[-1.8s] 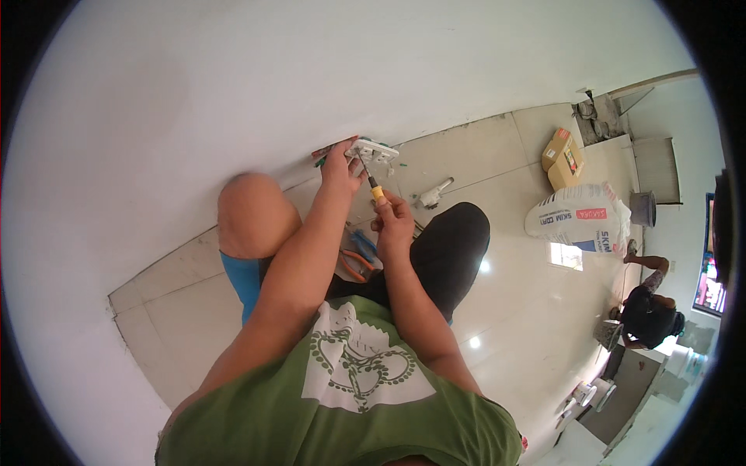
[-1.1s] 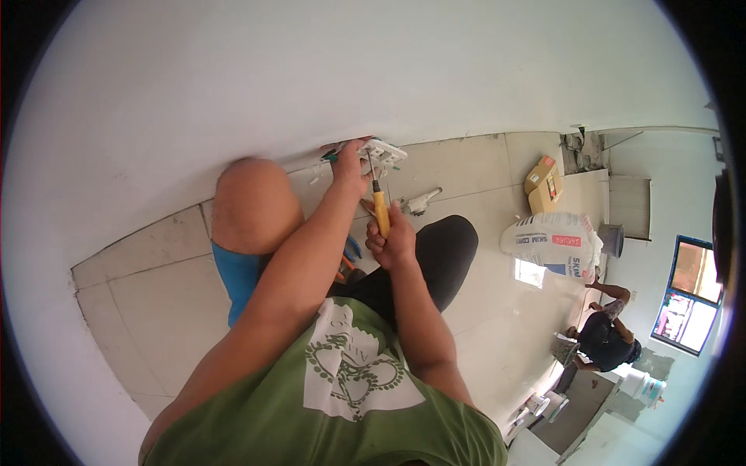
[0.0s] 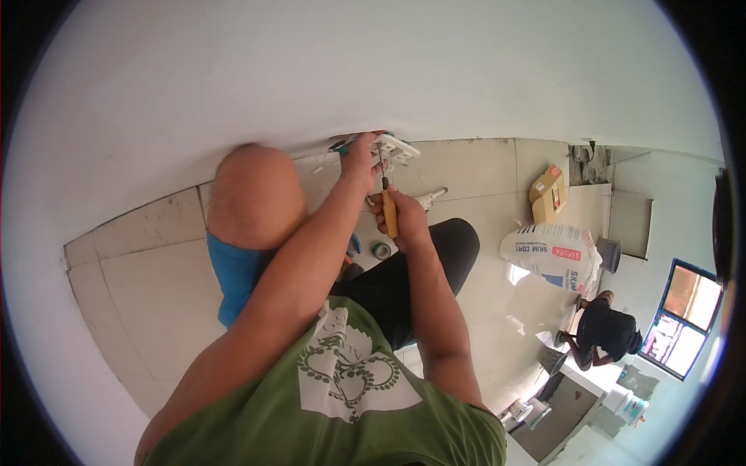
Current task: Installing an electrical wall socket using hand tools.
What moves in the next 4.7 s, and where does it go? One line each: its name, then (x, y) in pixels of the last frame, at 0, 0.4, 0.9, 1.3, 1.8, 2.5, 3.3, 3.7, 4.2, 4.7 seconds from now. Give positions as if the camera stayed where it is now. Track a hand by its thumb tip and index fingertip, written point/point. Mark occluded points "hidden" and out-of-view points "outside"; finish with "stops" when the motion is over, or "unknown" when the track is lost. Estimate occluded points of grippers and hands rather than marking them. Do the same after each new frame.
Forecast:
yellow-handled screwdriver: (387, 195) (385, 190) (385, 188) (381, 193) (396, 191) (395, 190) (377, 193) (378, 186) stops
white electrical socket: (394, 148) (394, 148) (396, 147) (399, 149) (397, 147) (399, 147) (376, 147) stops
left hand: (373, 130)/(379, 130) (370, 127)/(377, 128) (366, 127)/(375, 130) (367, 128)/(379, 130) (366, 128)/(378, 131) (368, 127)/(379, 130) (372, 144)/(366, 129) (367, 144)/(366, 125) (367, 146)/(365, 123) (365, 145)/(360, 122)
right hand: (388, 188)/(378, 198) (382, 188)/(383, 198) (378, 191)/(390, 197) (380, 188)/(369, 194) (415, 194)/(394, 187) (411, 204)/(389, 193) (388, 204)/(377, 198) (385, 199)/(374, 195) (386, 191)/(373, 192) (383, 190)/(380, 187)

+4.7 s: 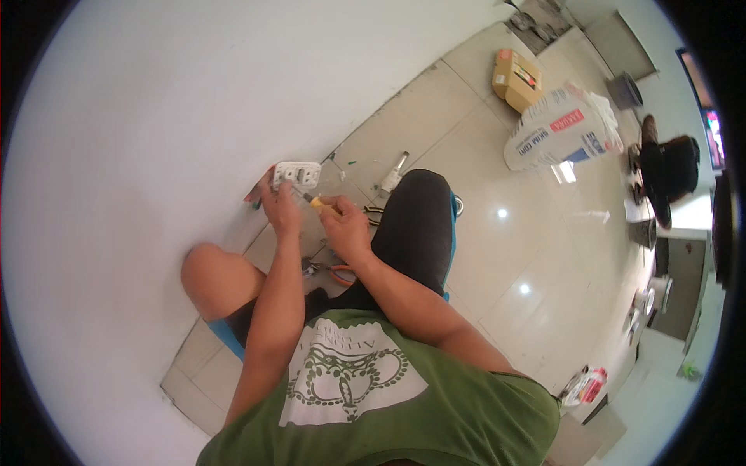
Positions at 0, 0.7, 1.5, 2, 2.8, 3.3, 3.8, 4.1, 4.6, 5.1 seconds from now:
right hand: (322, 205)/(326, 202) (311, 213)/(316, 210) (319, 208)/(313, 223) (320, 209)/(313, 212) (314, 211)/(321, 206) (315, 209)/(322, 202) (307, 211)/(317, 211) (309, 208)/(310, 213) (342, 194)/(320, 199) (306, 223)/(321, 215)

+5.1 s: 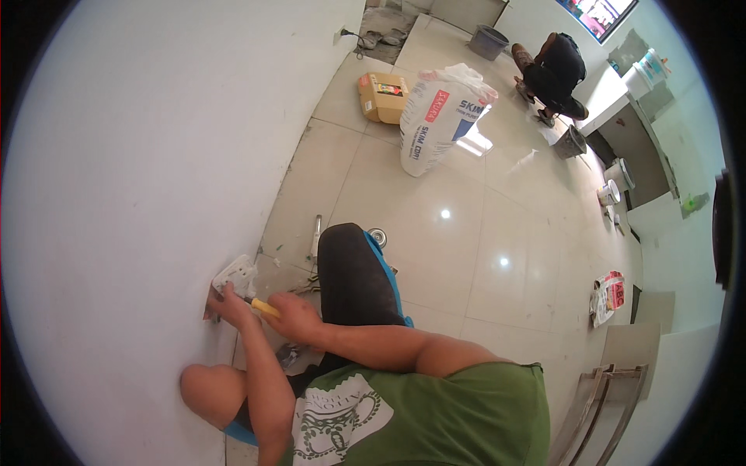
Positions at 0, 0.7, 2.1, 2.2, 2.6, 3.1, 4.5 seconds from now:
yellow-handled screwdriver: (255, 303) (258, 297) (259, 300) (260, 301) (263, 303) (265, 300) (273, 291)
left hand: (226, 283)/(211, 280) (227, 284)/(214, 280) (234, 289)/(236, 289) (235, 290)/(241, 291) (233, 288)/(241, 286) (230, 285)/(240, 283) (238, 284)/(228, 279)
right hand: (263, 316)/(272, 304) (266, 297)/(268, 299) (261, 308)/(268, 300) (259, 307)/(268, 302) (275, 305)/(280, 317) (276, 306)/(284, 313) (279, 300)/(283, 287)

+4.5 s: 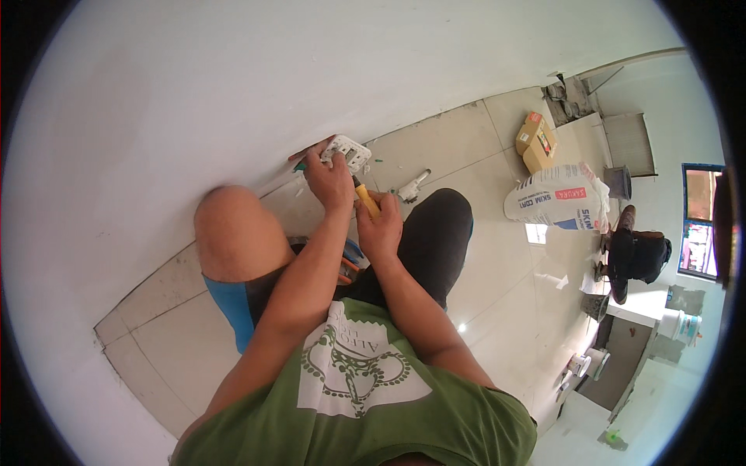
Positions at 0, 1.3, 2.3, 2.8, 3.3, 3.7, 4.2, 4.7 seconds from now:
yellow-handled screwdriver: (361, 191) (349, 203) (347, 189) (345, 191) (367, 182) (362, 187) (360, 196) (360, 190)
left hand: (334, 155)/(328, 143) (327, 154)/(324, 136) (316, 152)/(310, 133) (317, 150)/(311, 132) (326, 151)/(322, 132) (330, 154)/(325, 136) (336, 154)/(330, 143) (332, 137)/(339, 134)
right hand: (360, 202)/(372, 195) (343, 217)/(346, 216) (348, 197)/(338, 201) (345, 197)/(333, 200) (388, 192)/(366, 195) (364, 204)/(373, 198) (366, 196)/(360, 200) (368, 193)/(366, 196)

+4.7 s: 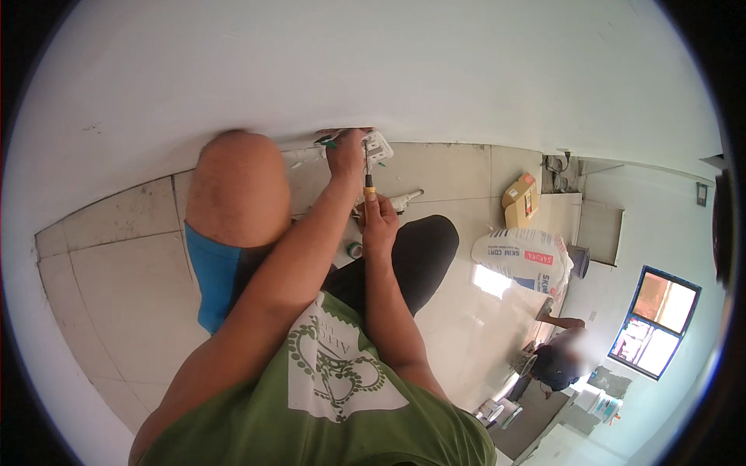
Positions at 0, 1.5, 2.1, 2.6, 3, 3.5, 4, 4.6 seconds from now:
yellow-handled screwdriver: (369, 189) (372, 191) (369, 201) (514, 314) (407, 293) (400, 283) stops
white electrical socket: (375, 147) (365, 145) (365, 144) (356, 147) stops
small matchbox: hidden hidden hidden (398, 275) (398, 275) (398, 275) (388, 270) (376, 265)
left hand: (360, 128)/(366, 127) (364, 143)/(354, 132) (360, 138)/(352, 128) (351, 207)/(345, 203) (383, 229)/(385, 225) (407, 233)/(409, 229) (378, 270)/(389, 267) (374, 274)/(381, 272)
right hand: (371, 194)/(365, 195) (362, 194)/(361, 190) (354, 206)/(349, 207) (500, 320)/(500, 311) (397, 294)/(397, 299) (396, 260)/(400, 259) (396, 286)/(397, 280) (437, 264)/(439, 255)

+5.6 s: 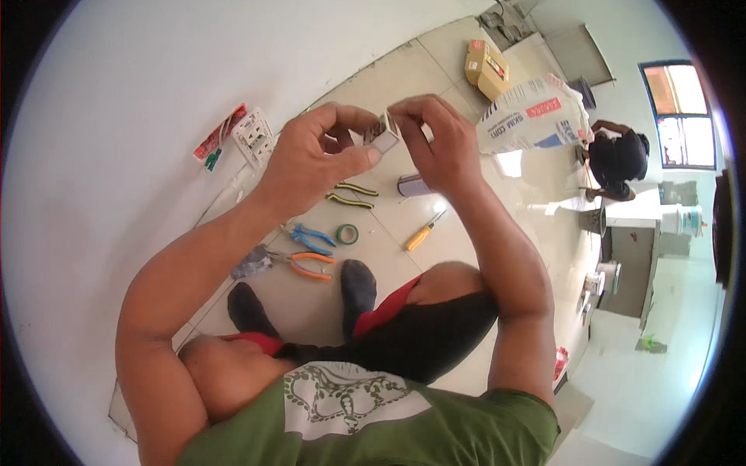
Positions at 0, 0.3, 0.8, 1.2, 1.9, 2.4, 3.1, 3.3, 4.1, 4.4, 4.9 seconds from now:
small matchbox: (382, 134) (349, 137) (309, 187) (295, 197) (275, 213) stops
wooden matchstick: (390, 118) (410, 104) (356, 110) (298, 112) (235, 131) (238, 129) hidden hidden hidden hidden hidden
left hand: (370, 154)/(368, 129) (337, 158)/(337, 133) (317, 190)/(312, 171) (282, 147)/(300, 134) (225, 151)/(229, 147) (231, 146)/(227, 144) (239, 138)/(235, 137) stops
right hand: (407, 117)/(403, 111) (404, 111)/(399, 101) (368, 116)/(371, 109) (307, 133)/(309, 125) (283, 158)/(290, 120) (332, 181)/(334, 164) (346, 186)/(351, 173) (345, 188)/(350, 175) (347, 194)/(353, 181) stops

